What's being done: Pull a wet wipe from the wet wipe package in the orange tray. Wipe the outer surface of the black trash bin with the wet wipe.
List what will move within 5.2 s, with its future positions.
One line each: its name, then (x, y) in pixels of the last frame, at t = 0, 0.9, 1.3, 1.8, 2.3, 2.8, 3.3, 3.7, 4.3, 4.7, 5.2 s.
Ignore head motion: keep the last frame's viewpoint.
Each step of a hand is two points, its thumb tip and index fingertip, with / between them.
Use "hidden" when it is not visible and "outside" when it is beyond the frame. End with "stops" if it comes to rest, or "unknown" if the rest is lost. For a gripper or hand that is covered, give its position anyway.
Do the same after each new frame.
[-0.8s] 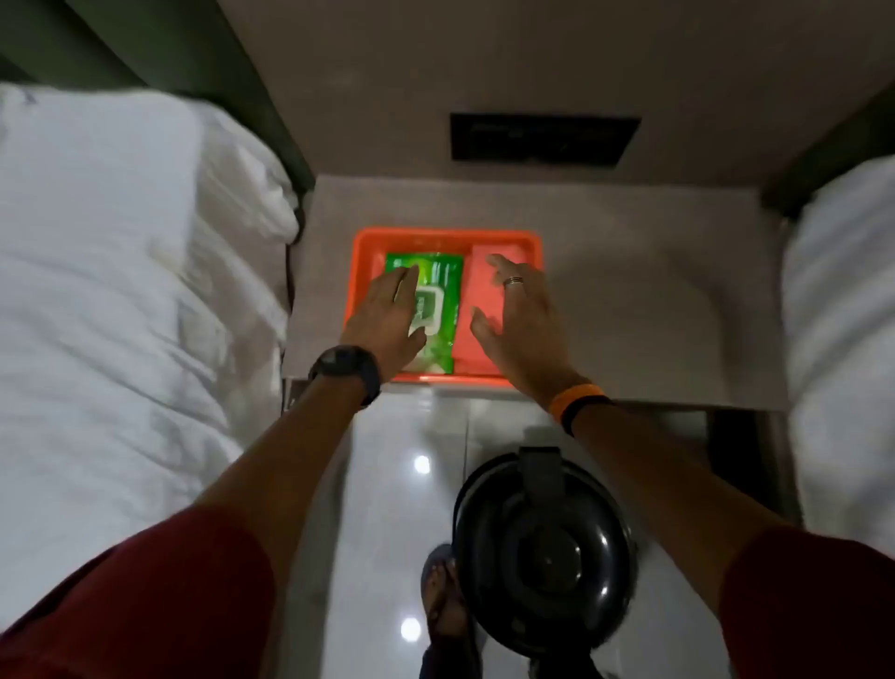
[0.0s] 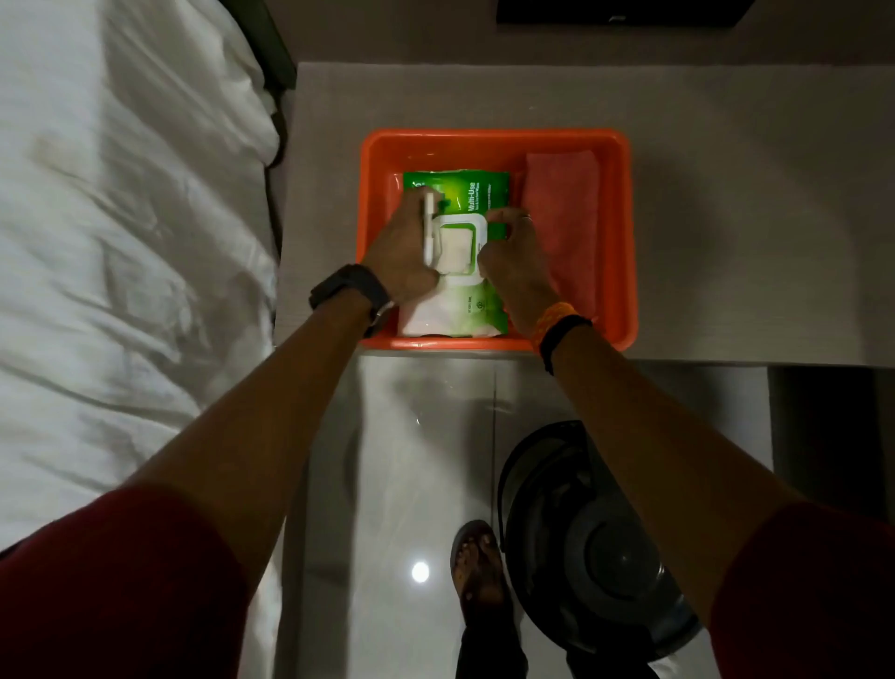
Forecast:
white wet wipe: (454, 249) (568, 256) (647, 366) (746, 527) (802, 544) (816, 552) (781, 533) (613, 548) (620, 502) (610, 476) (599, 448)
black pedal trash bin: (604, 546) (604, 546) (604, 546) (604, 546) (604, 546) (607, 538) (570, 542) (545, 543) (528, 539) (523, 543) (526, 547)
green wet wipe package with flip lid: (454, 253) (459, 252) (427, 261) stops
left hand: (437, 276)/(435, 200) (452, 307)/(465, 244) (620, 378)/(634, 331) (745, 516)/(760, 526) (777, 548)/(796, 562) (747, 542)/(744, 494) (687, 621)/(687, 575) (607, 637)/(612, 582) (574, 592)/(568, 542) (575, 614)/(564, 559) (580, 622)/(585, 571)
right hand: (488, 258)/(484, 227) (576, 257)/(578, 249) (675, 370)/(681, 349) (771, 534)/(769, 507) (787, 574)/(824, 534) (838, 550)/(845, 557) (779, 547)/(770, 530) (622, 562)/(634, 521) (612, 519)/(621, 484) (614, 499)/(617, 473) (605, 468)/(600, 451)

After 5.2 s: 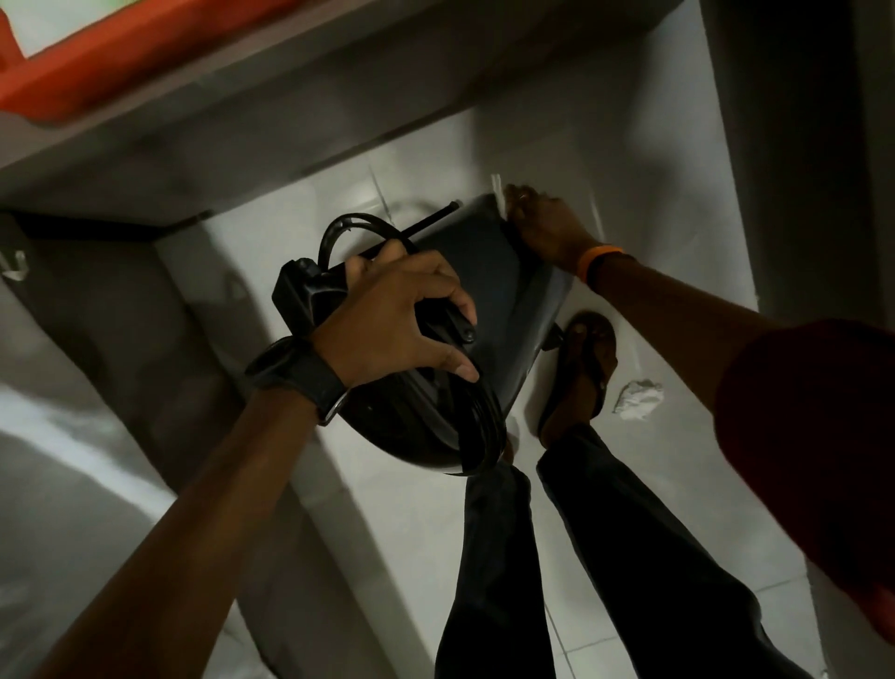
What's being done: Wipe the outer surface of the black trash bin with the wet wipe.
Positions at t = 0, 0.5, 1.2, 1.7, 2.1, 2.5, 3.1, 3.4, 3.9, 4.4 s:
white wet wipe: (499, 197) (489, 256) (591, 200) (579, 189) (557, 284) (565, 256) (607, 237) (600, 295) (590, 278) hidden
black pedal trash bin: (427, 336) (442, 330) (498, 307) (502, 296) (513, 338) (508, 325) (520, 314) (507, 303) (503, 296) (473, 245)
left hand: (481, 380)/(474, 323) (489, 347)/(480, 294) (506, 302)/(477, 252) (605, 245)/(579, 249) (540, 214)/(510, 261) (527, 185)/(492, 235) (634, 331)/(601, 324) (572, 225)/(534, 256) (478, 182)/(459, 212) (622, 297)/(578, 298)
right hand: (510, 216)/(505, 203) (495, 281)/(463, 257) (600, 214)/(594, 190) (609, 190)/(586, 188) (586, 317)/(574, 268) (599, 272)/(572, 239) (630, 239)/(607, 228) (596, 354)/(583, 297) (582, 333)/(573, 282) (576, 309)/(566, 304)

